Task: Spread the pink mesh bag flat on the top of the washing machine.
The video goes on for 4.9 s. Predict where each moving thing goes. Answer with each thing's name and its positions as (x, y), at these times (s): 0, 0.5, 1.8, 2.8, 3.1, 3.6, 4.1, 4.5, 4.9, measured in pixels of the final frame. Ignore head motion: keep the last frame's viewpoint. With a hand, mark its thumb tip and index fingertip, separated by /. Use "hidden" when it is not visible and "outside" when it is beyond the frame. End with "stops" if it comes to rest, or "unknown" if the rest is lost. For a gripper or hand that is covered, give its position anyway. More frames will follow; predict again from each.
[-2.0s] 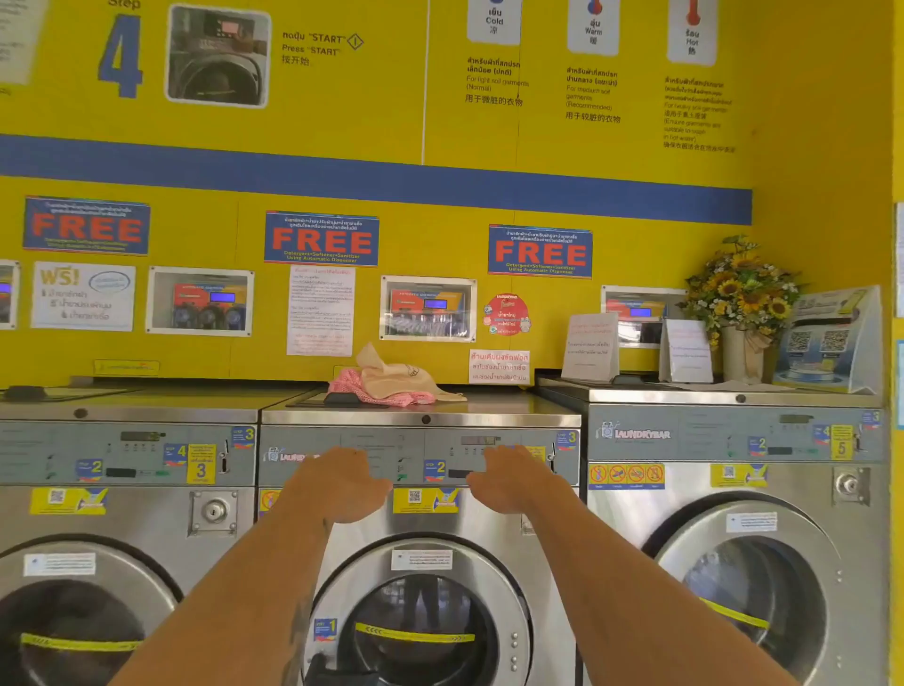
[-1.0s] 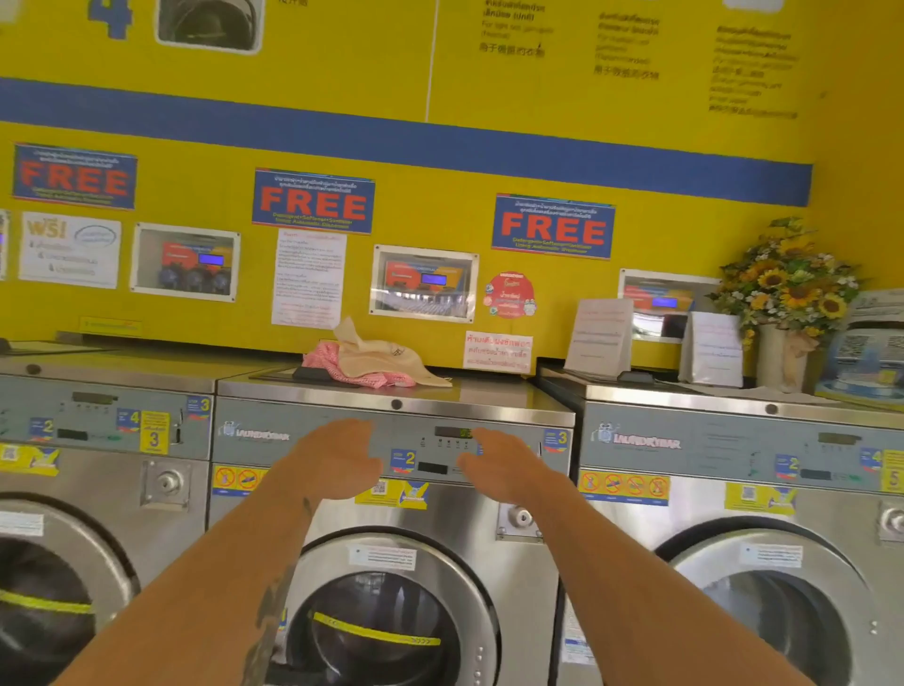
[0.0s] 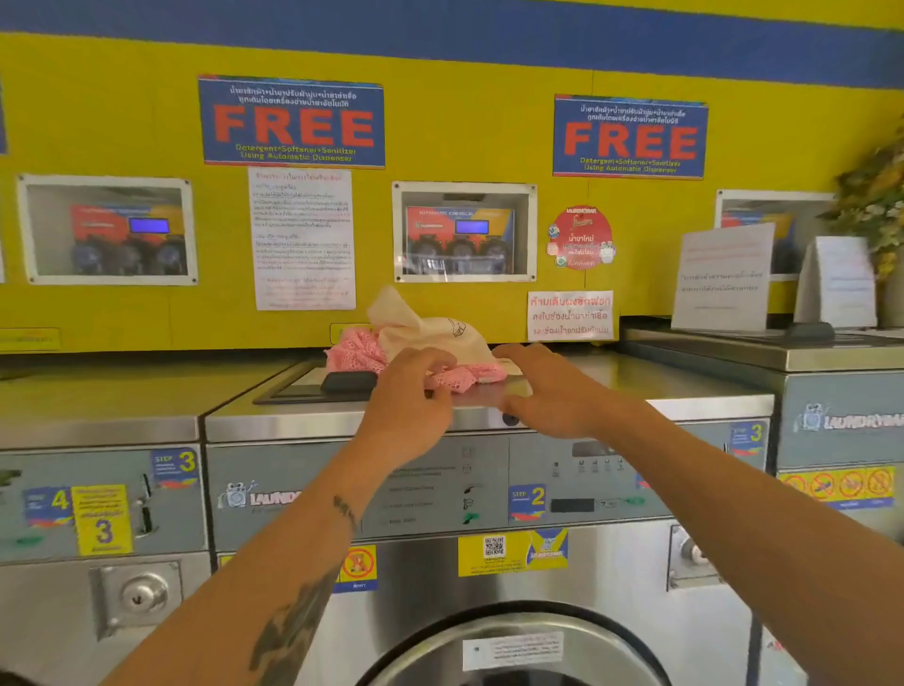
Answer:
beige cloth bag: (435, 337) (435, 337) (507, 314) (595, 351) (508, 322) stops
pink mesh bag: (364, 354) (364, 354) (364, 354) (364, 354) (408, 389) (398, 397) (406, 403) (431, 397) (435, 393)
pink mesh bag: hidden hidden (471, 368) (471, 368) (465, 356) (469, 337) (469, 350) (529, 302) (552, 341)
left hand: (442, 389)/(461, 364) (436, 350)/(439, 315) (487, 315)/(488, 292) (496, 326)/(507, 317) (428, 326)/(436, 322) (412, 334)/(413, 325) (426, 354)/(431, 342) (443, 354)/(454, 341) (441, 342)/(452, 335)
right hand: (497, 403)/(493, 349) (478, 341)/(472, 303) (529, 307)/(521, 295) (533, 338)/(525, 322) (436, 336)/(430, 316) (475, 326)/(473, 317) (467, 348)/(460, 350) (545, 308)/(537, 296) (541, 336)/(531, 324)

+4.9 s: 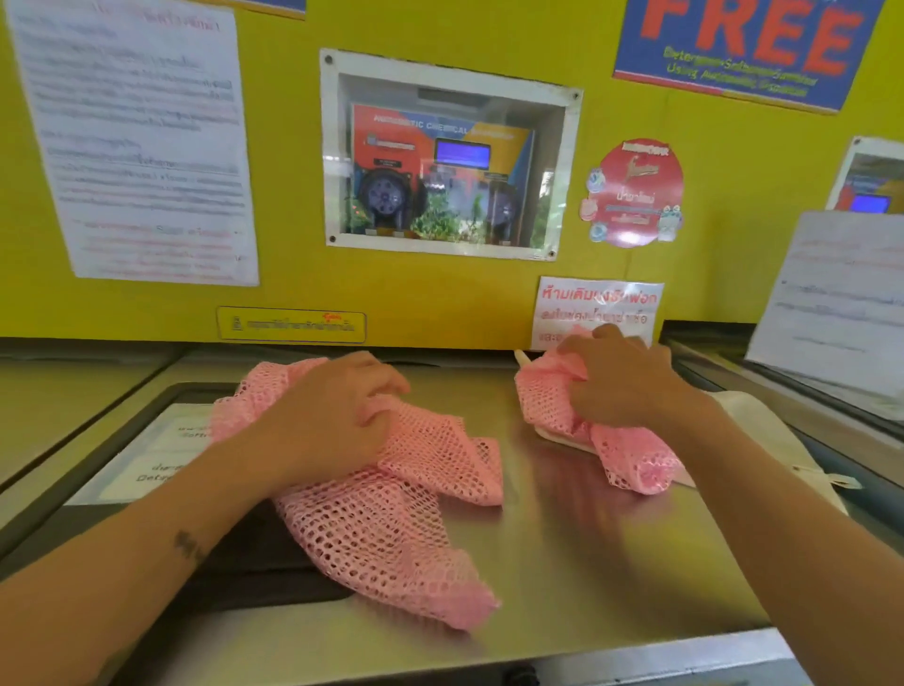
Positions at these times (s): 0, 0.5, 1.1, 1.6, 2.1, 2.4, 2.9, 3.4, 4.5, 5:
pink mesh bag: (374, 488) (314, 461) (358, 446) (376, 433) (353, 451) (325, 479) (328, 483) (330, 470) (346, 424) (363, 430)
pink mesh bag: (593, 421) (594, 390) stops
left hand: (390, 405)/(412, 385) (261, 355)/(263, 321) (335, 470)/(333, 389) (291, 378)/(293, 372) (272, 393)/(249, 370) (270, 434)/(296, 370) (261, 363)/(301, 353) (261, 388)/(289, 384) (270, 354)/(294, 353) (281, 405)/(307, 357)
right hand: (566, 388)/(548, 351) (344, 420)/(330, 384) (390, 432)/(377, 401) (432, 392)/(415, 362) (454, 393)/(447, 361) (378, 453)/(336, 432) (379, 446)/(358, 417) (421, 366)/(403, 355) (453, 354)/(431, 344) (412, 407)/(397, 390)

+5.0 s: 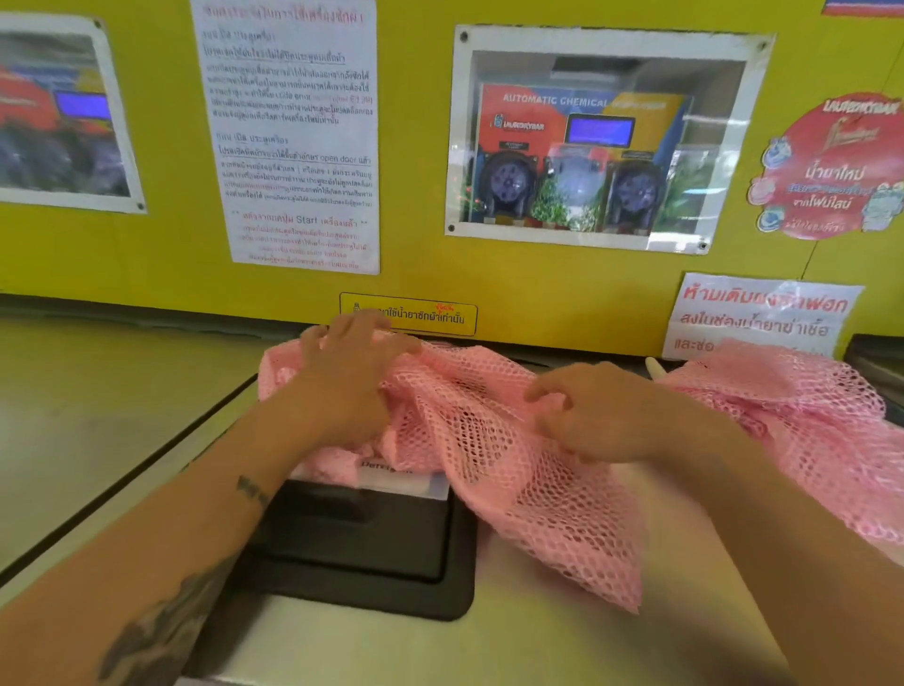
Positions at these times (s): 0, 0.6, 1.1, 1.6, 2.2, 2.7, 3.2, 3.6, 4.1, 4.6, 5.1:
pink mesh bag: (473, 431) (468, 418) (407, 463) (440, 477) (454, 472) (464, 457) (466, 480) (444, 477) (449, 458) (446, 482) (439, 448)
left hand: (395, 396)/(422, 350) (414, 440)/(434, 413) (243, 418)/(250, 432) (428, 398)/(441, 360) (373, 385)/(409, 378) (423, 427)/(421, 384) (445, 395)/(443, 415) (395, 403)/(398, 378) (378, 363)/(376, 353) (366, 398)/(349, 403) (337, 300)/(343, 287)
right hand: (529, 414)/(511, 392) (501, 474)/(495, 416) (483, 417)/(468, 404) (506, 387)/(480, 371) (566, 400)/(562, 398) (504, 410)/(526, 386) (539, 382)/(546, 391) (498, 404)/(477, 382) (515, 374)/(524, 365) (512, 371)/(501, 373) (547, 330)/(538, 330)

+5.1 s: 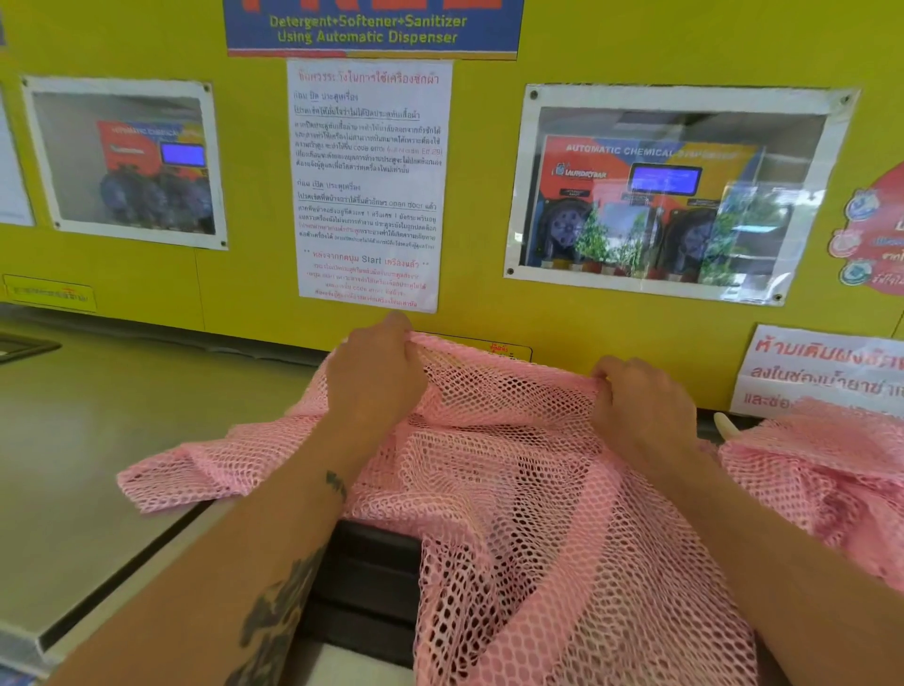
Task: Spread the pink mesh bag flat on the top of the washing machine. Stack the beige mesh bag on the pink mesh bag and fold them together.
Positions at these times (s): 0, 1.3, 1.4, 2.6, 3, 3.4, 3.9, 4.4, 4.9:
pink mesh bag: (494, 495) (502, 560) (486, 561) (409, 635) (416, 656) (447, 592) (431, 589) (513, 669) (513, 669)
pink mesh bag: (826, 481) (826, 481) (826, 481) (826, 481) (826, 481) (826, 481) (826, 481) (826, 481) (893, 532)
left hand: (402, 340)/(407, 326) (371, 463)/(377, 474) (322, 519)/(366, 506) (258, 541)/(292, 545) (393, 492)/(405, 472) (409, 447)/(403, 410) (383, 443)/(357, 407) (452, 444)/(460, 420) (689, 439)/(717, 431)
right hand: (608, 379)/(598, 377) (443, 510)/(436, 480) (454, 537)/(431, 474) (503, 521)/(476, 487) (503, 533)/(496, 465) (570, 509)/(570, 450) (554, 483)/(555, 435) (579, 455)/(575, 418) (893, 534)/(864, 429)

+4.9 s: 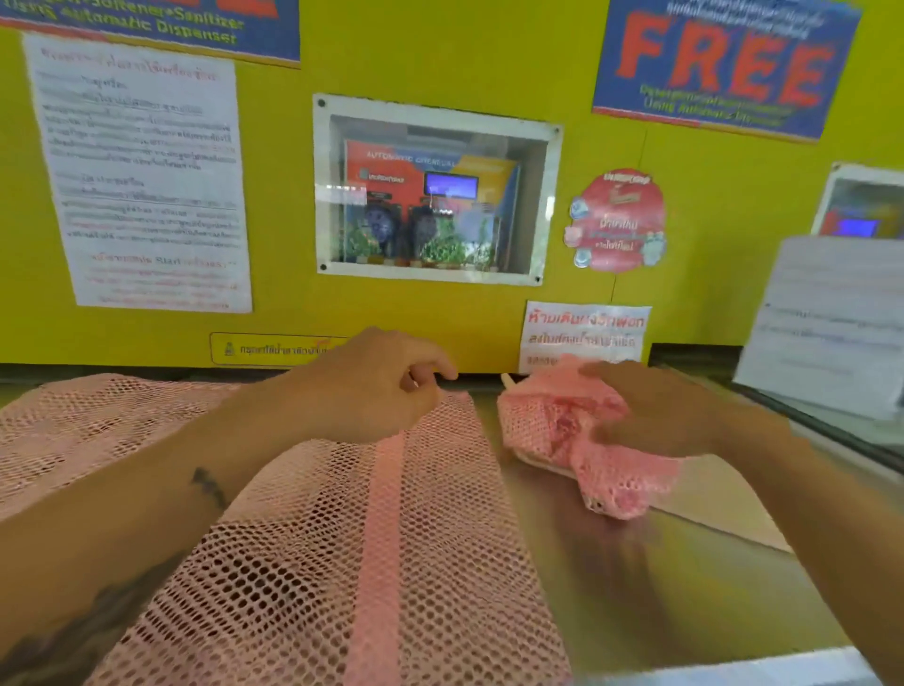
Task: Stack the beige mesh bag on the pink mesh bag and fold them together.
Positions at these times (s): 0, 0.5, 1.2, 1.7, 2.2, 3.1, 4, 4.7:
pink mesh bag: (579, 431) (639, 405) (433, 357) (397, 445) (387, 439) (400, 473) (402, 475) (120, 512)
left hand: (445, 389)/(467, 380) (559, 392)/(541, 341) (227, 248)/(256, 232) (194, 364)/(280, 357) (355, 449)/(360, 422) (316, 438)/(325, 399) (275, 444)/(284, 446) outside
right hand: (588, 435)/(576, 368) (591, 343)/(584, 295) (521, 337)/(504, 319) (482, 354)/(464, 323) (508, 364)/(491, 330) (560, 366)/(535, 353) (433, 354)/(417, 336) (268, 396)/(243, 384)

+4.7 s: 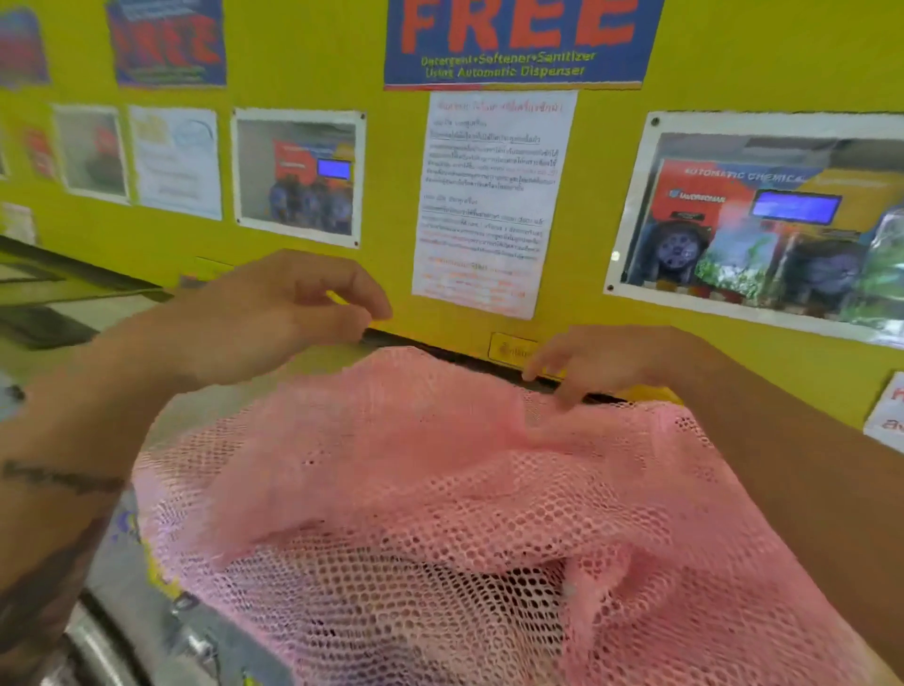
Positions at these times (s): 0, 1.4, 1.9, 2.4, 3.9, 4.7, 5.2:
pink mesh bag: (494, 488) (375, 430) (395, 463) (434, 505) (525, 515) (561, 563) (538, 549)
left hand: (376, 321)/(392, 320) (184, 356)/(215, 331) (122, 476)/(145, 427) (123, 388)/(152, 361) (448, 500)/(460, 504) (545, 556)/(529, 482) (468, 452)/(478, 443)
right hand: (554, 406)/(530, 387) (418, 304)/(423, 291) (387, 397)/(372, 385) (373, 528)/(307, 465) (648, 634)/(660, 638) (701, 589)/(657, 515) (765, 566)/(685, 486)

